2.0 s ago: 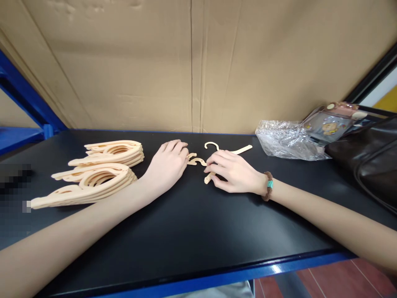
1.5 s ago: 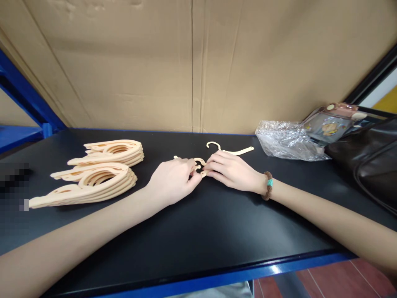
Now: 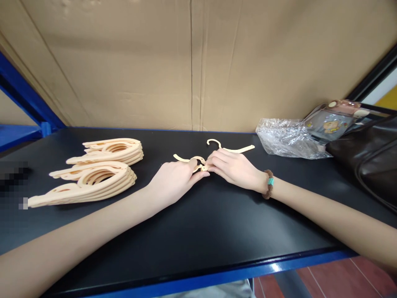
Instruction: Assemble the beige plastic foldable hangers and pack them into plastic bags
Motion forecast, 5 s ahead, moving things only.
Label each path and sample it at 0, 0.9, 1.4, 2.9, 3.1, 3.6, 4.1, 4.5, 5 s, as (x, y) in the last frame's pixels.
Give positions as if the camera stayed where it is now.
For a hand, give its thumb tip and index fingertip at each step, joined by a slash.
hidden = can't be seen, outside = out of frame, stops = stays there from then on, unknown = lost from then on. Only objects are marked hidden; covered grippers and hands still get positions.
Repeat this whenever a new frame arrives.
beige plastic foldable hanger: (223, 152) (221, 151) (219, 151) (214, 152) (214, 153) (213, 152) (214, 152) (223, 158) (226, 165)
small beige hanger clip piece: (190, 160) (190, 160) (190, 160) (189, 160) (189, 161) (189, 160) (190, 160) (194, 159) (199, 158)
left hand: (205, 173)/(195, 170) (205, 172)/(194, 171) (204, 170)/(193, 170) (204, 175)/(193, 176) (203, 175)/(195, 172) (205, 174)/(194, 174) (204, 174)/(195, 173) (198, 166)/(198, 164) (193, 159)/(191, 161)

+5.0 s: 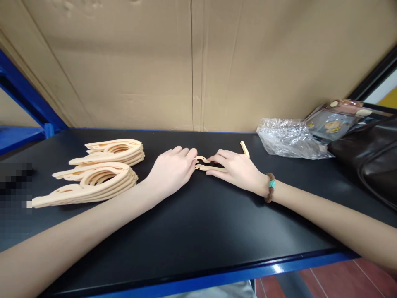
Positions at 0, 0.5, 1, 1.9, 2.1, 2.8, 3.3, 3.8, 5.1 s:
beige plastic foldable hanger: (227, 166) (229, 162) (223, 168) (212, 178) (213, 181) (215, 184) (209, 179) (208, 178) (179, 171)
small beige hanger clip piece: (200, 158) (198, 156) (197, 150) (191, 157) (191, 157) (190, 155) (207, 147) (212, 146) (226, 167)
left hand: (194, 160)/(192, 162) (197, 168)/(191, 160) (201, 170)/(197, 152) (202, 183)/(209, 180) (206, 187)/(211, 186) (209, 194)/(217, 190) (177, 168)/(190, 170) (216, 192)/(223, 190) (206, 187)/(205, 186)
right hand: (207, 172)/(210, 163) (210, 165)/(219, 156) (208, 171)/(217, 166) (215, 155)/(209, 147) (212, 166)/(202, 166) (211, 171)/(199, 165) (222, 148)/(216, 156) (226, 150)/(218, 153) (228, 152)/(226, 157)

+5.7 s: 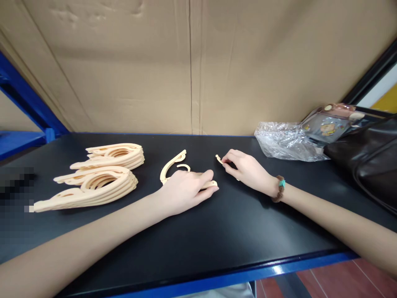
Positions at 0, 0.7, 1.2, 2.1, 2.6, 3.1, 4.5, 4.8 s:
beige plastic foldable hanger: (177, 174) (170, 168) (171, 167) (173, 169) (173, 170) (173, 170) (199, 166) (202, 164)
small beige hanger clip piece: (221, 161) (220, 163) (216, 167) (214, 174) (214, 177) (214, 177) hidden (231, 146)
left hand: (213, 186)/(203, 189) (204, 172)/(198, 176) (208, 176)/(199, 175) (209, 178)/(208, 171) (210, 182)/(207, 177) (210, 181)/(207, 175) (202, 172)/(201, 170) (194, 167)/(198, 161)
right hand: (224, 164)/(224, 167) (225, 166)/(223, 168) (218, 172)/(214, 172) (219, 177)/(209, 180) (220, 178)/(219, 189) (218, 182)/(209, 188) (232, 154)/(232, 154) (240, 152)/(234, 153)

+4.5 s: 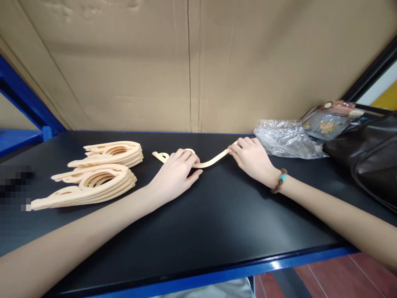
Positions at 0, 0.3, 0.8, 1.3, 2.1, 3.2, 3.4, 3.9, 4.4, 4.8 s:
beige plastic foldable hanger: (198, 164) (201, 162) (201, 163) (198, 160) (211, 166) (210, 176) (209, 176) (209, 180) (208, 177) (206, 177)
small beige hanger clip piece: hidden (230, 144) (217, 150) (222, 153) hidden hidden hidden hidden hidden hidden
left hand: (201, 170)/(200, 168) (193, 165)/(197, 159) (192, 166)/(195, 158) (195, 165)/(185, 149) (197, 173)/(202, 167) (209, 179)/(204, 175) (205, 176)/(207, 168) (206, 186)/(211, 170) (205, 180)/(208, 169) (203, 179)/(204, 172)
right hand: (232, 152)/(231, 152) (239, 150)/(233, 151) (232, 154)/(227, 154) (228, 155)/(222, 148) (216, 174)/(210, 157) (215, 186)/(207, 178) (215, 187)/(206, 179) (216, 177)/(211, 177) (215, 180)/(207, 177) (214, 181)/(206, 177)

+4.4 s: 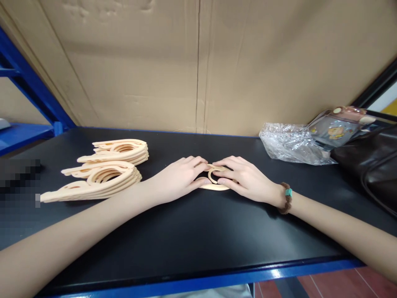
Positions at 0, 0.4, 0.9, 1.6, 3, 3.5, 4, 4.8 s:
beige plastic foldable hanger: (212, 178) (210, 178) (210, 177) (213, 180) hidden hidden (93, 175) (93, 175)
left hand: (209, 181)/(212, 170) (208, 180)/(208, 173) (209, 181)/(206, 174) (215, 194)/(207, 180) unknown
right hand: (219, 181)/(211, 177) (219, 182)/(210, 178) (218, 185)/(209, 169) (217, 196)/(211, 165) (224, 162)/(219, 158) (224, 163)/(220, 167) (221, 168)/(218, 171) (219, 177)/(213, 166)

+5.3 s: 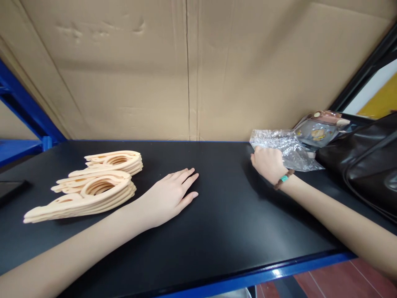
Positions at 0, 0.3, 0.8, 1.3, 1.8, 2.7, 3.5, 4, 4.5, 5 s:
clear plastic bag: (283, 151) (271, 154) (214, 167) (199, 186) (208, 203) (202, 192) (210, 200) (209, 198) (209, 195) (208, 194)
clear plastic bag: (288, 151) (277, 155) (228, 161) (226, 163) (255, 150) (263, 156) stops
left hand: (197, 193)/(199, 176) (196, 193)/(198, 176) (196, 175)/(189, 153) (177, 175)/(175, 152) (196, 190)/(198, 170) (198, 198)/(196, 170) (192, 186)/(181, 165) (187, 164)/(187, 170) (186, 173)/(185, 165) (181, 171)/(181, 160)
right hand: (252, 152)/(256, 153) (248, 162)/(241, 158) (213, 212)/(199, 199) (235, 154)/(228, 151) (253, 145)/(258, 143) (221, 189)/(216, 181) (216, 200)/(203, 174) (217, 198)/(198, 180) (221, 194)/(202, 179) (224, 193)/(202, 177)

